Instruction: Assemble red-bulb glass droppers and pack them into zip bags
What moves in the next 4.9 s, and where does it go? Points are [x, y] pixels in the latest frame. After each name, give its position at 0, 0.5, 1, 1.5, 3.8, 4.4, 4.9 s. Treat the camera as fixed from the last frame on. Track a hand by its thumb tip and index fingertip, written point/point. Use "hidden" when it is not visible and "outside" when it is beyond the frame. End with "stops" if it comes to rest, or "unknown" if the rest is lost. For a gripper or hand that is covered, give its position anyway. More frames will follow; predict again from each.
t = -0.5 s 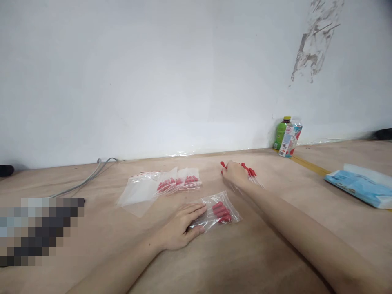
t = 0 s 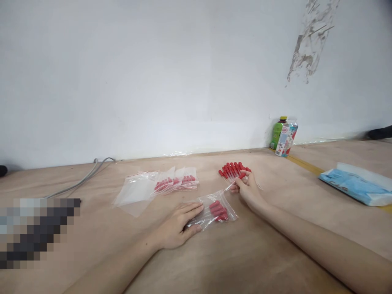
clear zip bag: hidden [213, 210] [211, 210] [210, 211] hidden [198, 178] [198, 178]
clear zip bag: hidden hidden hidden hidden [136, 187] [199, 213] [207, 223]
red-bulb glass dropper: [236, 181] [233, 187] [215, 202] [212, 203] hidden hidden hidden
right hand: [236, 179]/[240, 173] [232, 184]/[238, 182] [220, 202]/[221, 199] [218, 193]/[217, 195] unknown

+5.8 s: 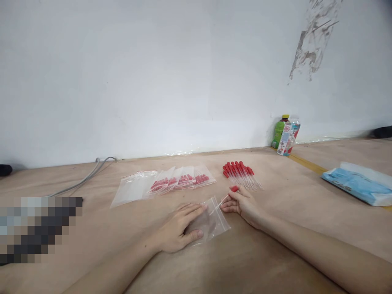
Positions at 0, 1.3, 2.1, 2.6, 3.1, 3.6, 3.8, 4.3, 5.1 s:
clear zip bag: [207, 220] [208, 213] [213, 214] [212, 215] [212, 215] [210, 211] [210, 210] [212, 212] [213, 212]
red-bulb glass dropper: [226, 198] [214, 215] [213, 220] [212, 220] [213, 222] [213, 218] stops
red-bulb glass dropper: hidden hidden hidden [226, 175] [240, 190] [218, 209] [212, 213] stops
red-bulb glass dropper: hidden hidden [223, 178] [223, 178] [223, 178] [223, 178] [223, 178] [221, 177] [239, 187]
left hand: [202, 234]/[209, 207] [200, 230]/[208, 212] [200, 230]/[208, 215] [199, 227]/[195, 223] [198, 227]/[197, 223] [199, 230]/[203, 204] [199, 231]/[204, 204] [200, 231]/[196, 222] [199, 229]/[208, 214]
right hand: [227, 191]/[231, 191] [225, 214]/[226, 213] [229, 197]/[227, 197] [222, 177]/[223, 177] [235, 185]/[241, 176] [229, 209]/[228, 205] [225, 209]/[228, 206] [222, 178]/[222, 177] [237, 185]/[244, 178]

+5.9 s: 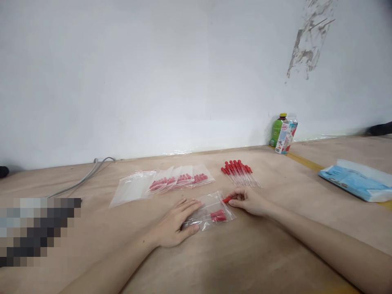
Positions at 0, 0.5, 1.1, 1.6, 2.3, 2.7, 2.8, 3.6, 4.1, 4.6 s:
red-bulb glass dropper: [222, 203] [211, 206] hidden hidden hidden hidden hidden hidden hidden hidden
red-bulb glass dropper: hidden hidden [229, 170] [232, 172] [222, 197] [217, 202] [213, 203] [209, 208] [207, 204] hidden
right hand: [229, 204]/[226, 202] [219, 203]/[216, 205] [228, 169]/[231, 170] [229, 168]/[232, 169] [230, 185]/[228, 187] [222, 198]/[223, 197] [219, 195]/[222, 195] [218, 205]/[211, 202] [222, 207]/[213, 203] [234, 169]/[236, 170]

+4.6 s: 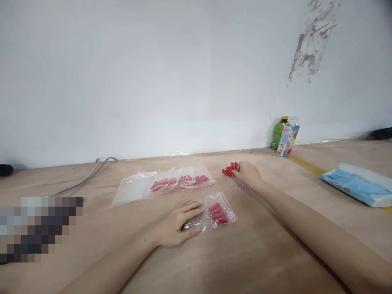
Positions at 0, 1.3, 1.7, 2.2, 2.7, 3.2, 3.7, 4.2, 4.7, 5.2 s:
clear zip bag: [212, 212] [212, 212] [211, 211] [209, 213] [211, 211] [222, 188] [205, 175] stops
clear zip bag: hidden hidden hidden hidden hidden hidden [137, 184] [142, 172] [210, 209] [210, 209]
red-bulb glass dropper: [236, 171] [220, 198] [214, 204] [208, 207] hidden hidden hidden hidden hidden hidden
red-bulb glass dropper: hidden hidden hidden hidden hidden hidden hidden hidden [227, 175] [237, 185]
right hand: [235, 170]/[237, 172] [227, 193]/[227, 192] [224, 200]/[218, 199] [215, 199]/[218, 198] [221, 190]/[222, 194] [229, 176]/[226, 176] [212, 171]/[213, 174] [232, 170]/[233, 173] [225, 174]/[228, 176] [233, 181]/[243, 168]

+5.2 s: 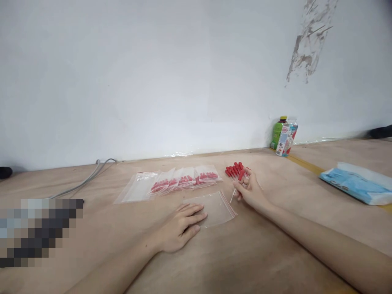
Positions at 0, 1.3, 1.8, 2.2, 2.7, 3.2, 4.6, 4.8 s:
red-bulb glass dropper: [237, 185] [222, 205] [212, 213] [213, 216] [214, 222] [214, 223] [215, 218] [215, 219]
red-bulb glass dropper: hidden hidden hidden hidden [232, 174] [230, 173] [213, 215] [213, 216]
left hand: [199, 228]/[209, 215] [198, 223]/[208, 209] [198, 223]/[206, 205] [198, 223]/[199, 218] [199, 226]/[193, 225] [197, 229]/[197, 225] [199, 229]/[204, 214] [199, 226]/[199, 221]
right hand: [233, 182]/[242, 168] [232, 208]/[231, 203] [222, 198]/[225, 211] [230, 190]/[233, 188] [232, 176]/[234, 177] [229, 171]/[235, 177] [231, 198]/[227, 196] [235, 181]/[235, 182]

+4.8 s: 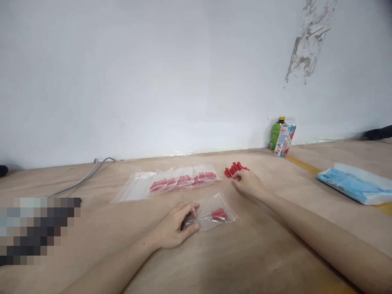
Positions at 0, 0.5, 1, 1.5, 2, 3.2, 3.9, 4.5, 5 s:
red-bulb glass dropper: hidden [230, 176] [239, 186] [236, 193] [217, 210] [210, 213] hidden hidden hidden
red-bulb glass dropper: hidden hidden [225, 180] [225, 180] [225, 180] [235, 185] [219, 205] [212, 209] [209, 211]
left hand: [198, 225]/[198, 220] [198, 227]/[201, 218] [198, 228]/[203, 209] [197, 228]/[203, 208] [198, 227]/[204, 207] [198, 228]/[204, 210] [198, 228]/[204, 206] [198, 227]/[204, 206] [198, 229]/[205, 210]
right hand: [233, 181]/[233, 182] [229, 177]/[229, 179] [233, 183]/[241, 172] [233, 191]/[237, 185] [228, 212]/[223, 210] [234, 180]/[238, 166] [228, 200]/[226, 198] [218, 201]/[222, 204] [238, 173]/[240, 174]

